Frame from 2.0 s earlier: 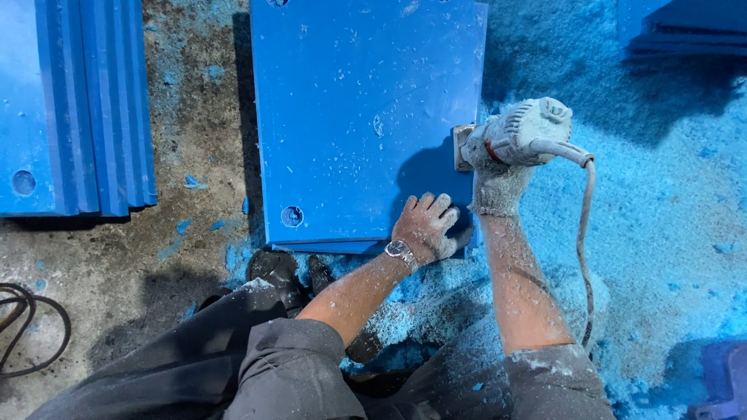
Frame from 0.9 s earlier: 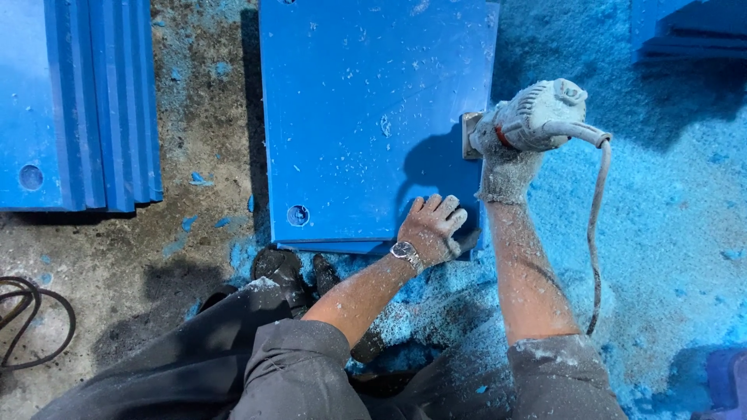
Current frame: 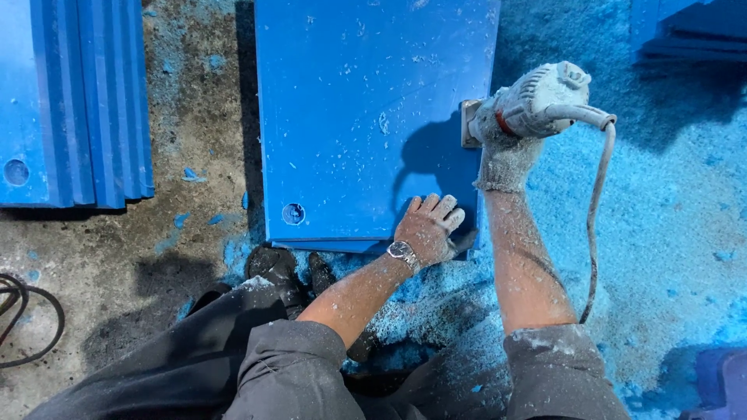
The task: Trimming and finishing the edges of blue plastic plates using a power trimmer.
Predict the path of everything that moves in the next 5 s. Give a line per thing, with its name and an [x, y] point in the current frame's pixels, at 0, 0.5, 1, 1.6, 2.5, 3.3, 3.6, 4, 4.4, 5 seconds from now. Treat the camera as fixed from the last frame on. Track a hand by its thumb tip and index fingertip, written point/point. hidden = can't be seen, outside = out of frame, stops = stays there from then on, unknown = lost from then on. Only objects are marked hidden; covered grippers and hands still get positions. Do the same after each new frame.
gray corded power trimmer: [532, 106] [531, 101] [534, 91] [535, 81] [535, 65] [540, 45] [539, 35] [537, 29] [545, 46] [523, 202]
blue plastic plate with four holes: [372, 111] [372, 111] [372, 111] [372, 111] [372, 111] [372, 111] [372, 111] [372, 111] [373, 111] [377, 193]
left hand: [454, 249]/[458, 214] [453, 248]/[456, 219] [447, 248]/[456, 223] [445, 245]/[457, 221] [450, 238]/[460, 221] [448, 235]/[461, 221] [449, 233]/[461, 220] [449, 233]/[461, 220] [452, 236]/[461, 219] [455, 343]/[441, 323]
right hand: [491, 115]/[522, 94] [486, 109]/[521, 89] [488, 106]/[525, 86] [488, 95]/[526, 73] [490, 79]/[530, 58] [496, 59]/[537, 42] [492, 52]/[533, 33] [494, 47]/[534, 27] [504, 60]/[534, 38] [546, 204]/[532, 190]

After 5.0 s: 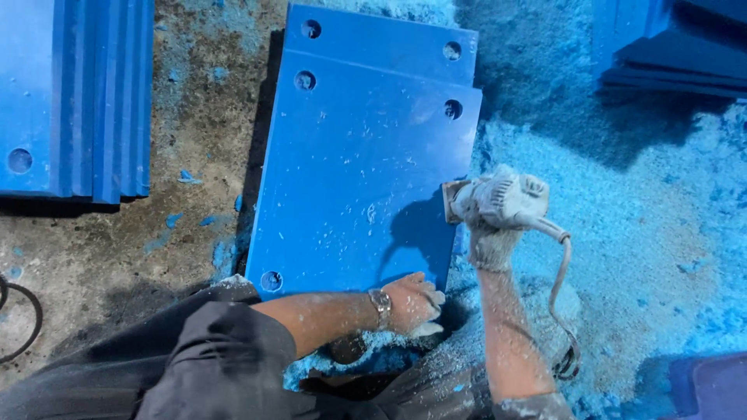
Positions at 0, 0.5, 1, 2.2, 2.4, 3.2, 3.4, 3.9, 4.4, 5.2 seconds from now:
gray corded power trimmer: [500, 199] [507, 196] [511, 187] [520, 168] [521, 165] [525, 154] [526, 152] [528, 143] [530, 134] [532, 119]
left hand: [434, 332]/[422, 314] [424, 145]/[409, 78] [426, 149]/[424, 68] [428, 147]/[430, 67] [428, 147]/[430, 67] [428, 145]/[432, 65] [427, 144]/[431, 66] [423, 134]/[431, 66] stops
right hand: [520, 201]/[507, 189] [481, 195]/[501, 179] [479, 191]/[498, 179] [485, 168]/[510, 153] [483, 167]/[510, 152] [489, 156]/[518, 144] [501, 150]/[521, 140] [500, 144]/[527, 132] [503, 137]/[529, 127] [492, 125]/[532, 110]

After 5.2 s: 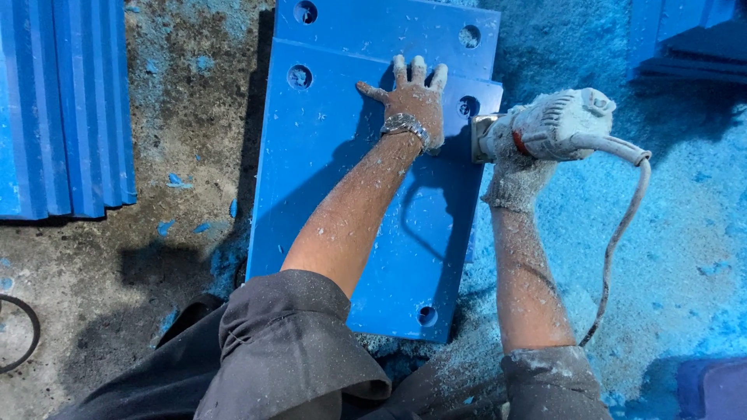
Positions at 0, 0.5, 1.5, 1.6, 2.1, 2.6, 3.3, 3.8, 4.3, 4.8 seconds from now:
gray corded power trimmer: [549, 127] [551, 117] [554, 100] [554, 98] [555, 89] [556, 80] [559, 63] [561, 51] [549, 33] [604, 180]
left hand: [428, 134]/[442, 64] [428, 133]/[441, 66] [430, 136]/[442, 64] [429, 137]/[443, 66] [430, 134]/[442, 68] [431, 134]/[441, 68] [433, 125]/[441, 64] [433, 126]/[442, 64] [430, 123]/[433, 102] [439, 155]/[448, 72]
right hand: [505, 132]/[548, 117] [508, 125]/[550, 109] [511, 110]/[552, 93] [522, 106]/[555, 91] [517, 97]/[552, 83] [520, 84]/[553, 70] [523, 72]/[555, 59] [520, 64]/[560, 49] [514, 48]/[553, 30] [572, 170]/[592, 152]

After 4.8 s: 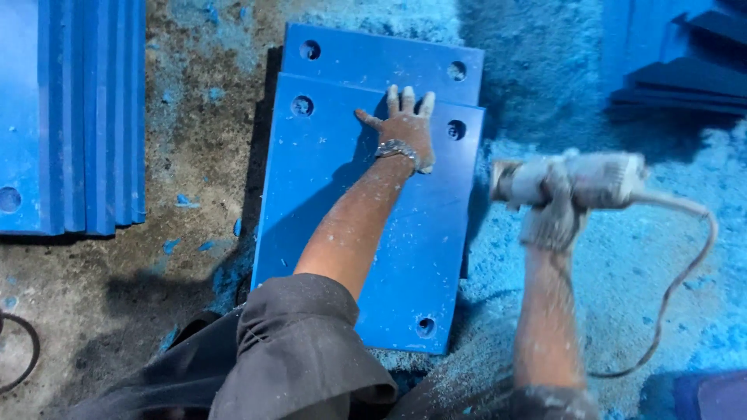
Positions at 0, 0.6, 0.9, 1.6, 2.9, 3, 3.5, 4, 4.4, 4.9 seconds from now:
gray corded power trimmer: [574, 182] [573, 300] [689, 367] [636, 395] outside stops
blue plastic plate with four holes: [366, 211] [366, 211] [366, 211] [366, 211] [372, 213] [360, 203] [364, 194] [148, 153] outside outside
left hand: [427, 168]/[432, 92] [583, 271]/[599, 226] [607, 299]/[618, 259] [461, 215]/[445, 183] [265, 247]/[244, 242] [266, 250]/[250, 252] [217, 249]/[229, 259] [21, 250]/[52, 251] [20, 255]/outside [102, 218]/[1, 250]
right hand: [549, 176]/[567, 160] [532, 268]/[518, 242] [565, 300]/[555, 263] [639, 379]/[622, 356] [435, 312]/[467, 312] [426, 300]/[440, 290] [440, 257]/[443, 242] [269, 204]/[288, 186] [112, 190]/[157, 168] [309, 229]/[297, 179]

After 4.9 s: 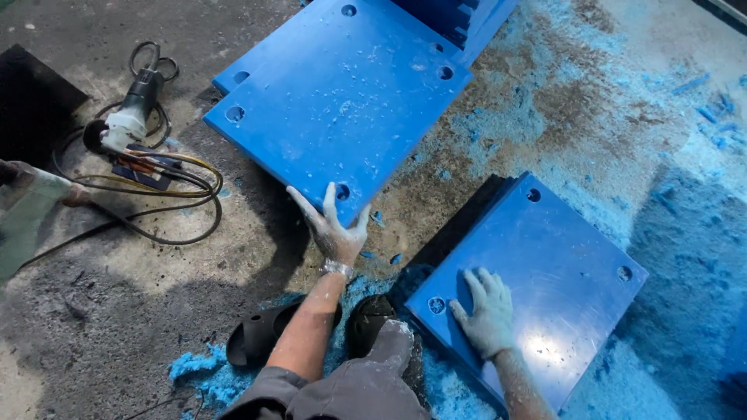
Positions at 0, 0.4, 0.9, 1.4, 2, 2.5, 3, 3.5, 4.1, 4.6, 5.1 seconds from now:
blue plastic plate with four holes: [341, 99] [334, 88] [332, 95] [331, 61] [335, 59] [358, 66] stops
left hand: [368, 203]/[329, 181] [355, 185]/[327, 168] [357, 201]/[334, 200] [359, 159]/[337, 155] [357, 158]/[335, 151] [483, 219]/[481, 198] [613, 312]/[612, 287] [645, 388]/[622, 368] [659, 406]/[633, 389] outside [598, 304]/[599, 305]
right hand: [449, 306]/[467, 270] [454, 310]/[470, 279] [452, 308]/[467, 277] [451, 306]/[465, 277] [452, 307]/[466, 279] [457, 319]/[473, 296] [712, 369]/[725, 369] outside outside outside outside

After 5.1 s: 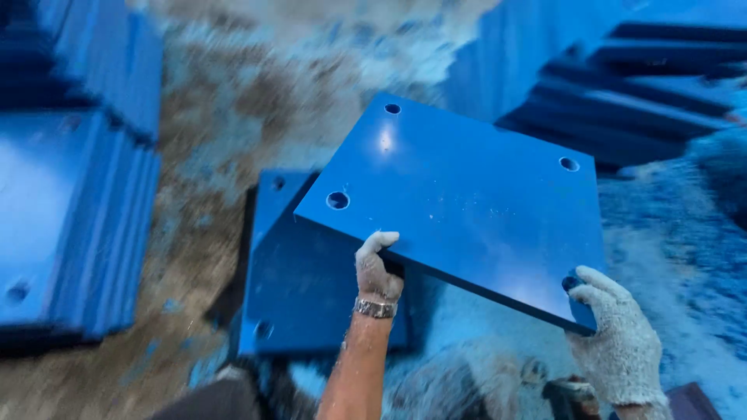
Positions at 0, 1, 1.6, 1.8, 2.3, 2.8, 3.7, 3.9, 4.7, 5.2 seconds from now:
blue plastic plate with four holes: [461, 198] [336, 247] [343, 244] [340, 244] [338, 239] [338, 254] stops
left hand: [387, 234]/[389, 233] [212, 254]/[176, 240] [268, 272]/[251, 293] [265, 272]/[248, 298] [267, 270]/[253, 289] [247, 270]/[242, 288] [397, 286]/[391, 273] [390, 282]/[386, 269] [383, 297]/[380, 278] [417, 317]/[419, 308]
right hand: [569, 334]/[573, 294] [450, 319]/[434, 297] [403, 351]/[420, 358] [406, 344]/[421, 351] [430, 326]/[434, 322] [431, 309]/[443, 309] [496, 312]/[506, 309] [497, 330]/[504, 325] [442, 317]/[447, 312] [439, 316]/[445, 313]

